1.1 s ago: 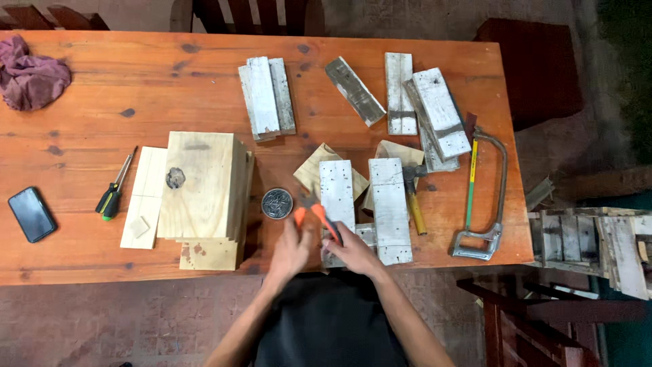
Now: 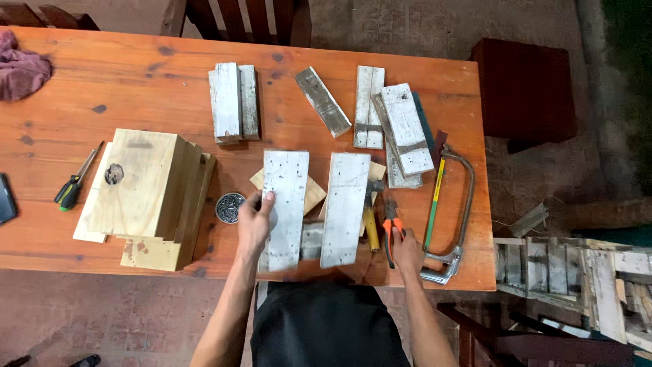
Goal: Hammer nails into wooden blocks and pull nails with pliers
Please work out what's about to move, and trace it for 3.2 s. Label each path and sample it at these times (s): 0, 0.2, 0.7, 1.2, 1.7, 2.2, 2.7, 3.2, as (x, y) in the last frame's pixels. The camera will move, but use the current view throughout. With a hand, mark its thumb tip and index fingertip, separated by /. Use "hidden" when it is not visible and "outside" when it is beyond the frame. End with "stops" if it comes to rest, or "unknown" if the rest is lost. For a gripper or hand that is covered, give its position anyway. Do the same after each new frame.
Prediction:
white nailed wooden plank assembly: (314, 214) (318, 193) (313, 172) (339, 211) (341, 208) (332, 198) (326, 201) (314, 200)
left hand: (272, 192)/(276, 198) (273, 178)/(274, 182) (312, 197)/(303, 198) (324, 257)/(322, 232) (297, 189)/(288, 181) (294, 217)/(271, 184) (287, 240)/(265, 188) (280, 243)/(264, 189)
right hand: (394, 228)/(400, 237) (395, 226)/(400, 229) (407, 180)/(381, 184) (397, 186)/(399, 193) (400, 188)/(386, 188) (389, 177)/(388, 169) (388, 187)/(389, 199) (365, 185)/(365, 179)

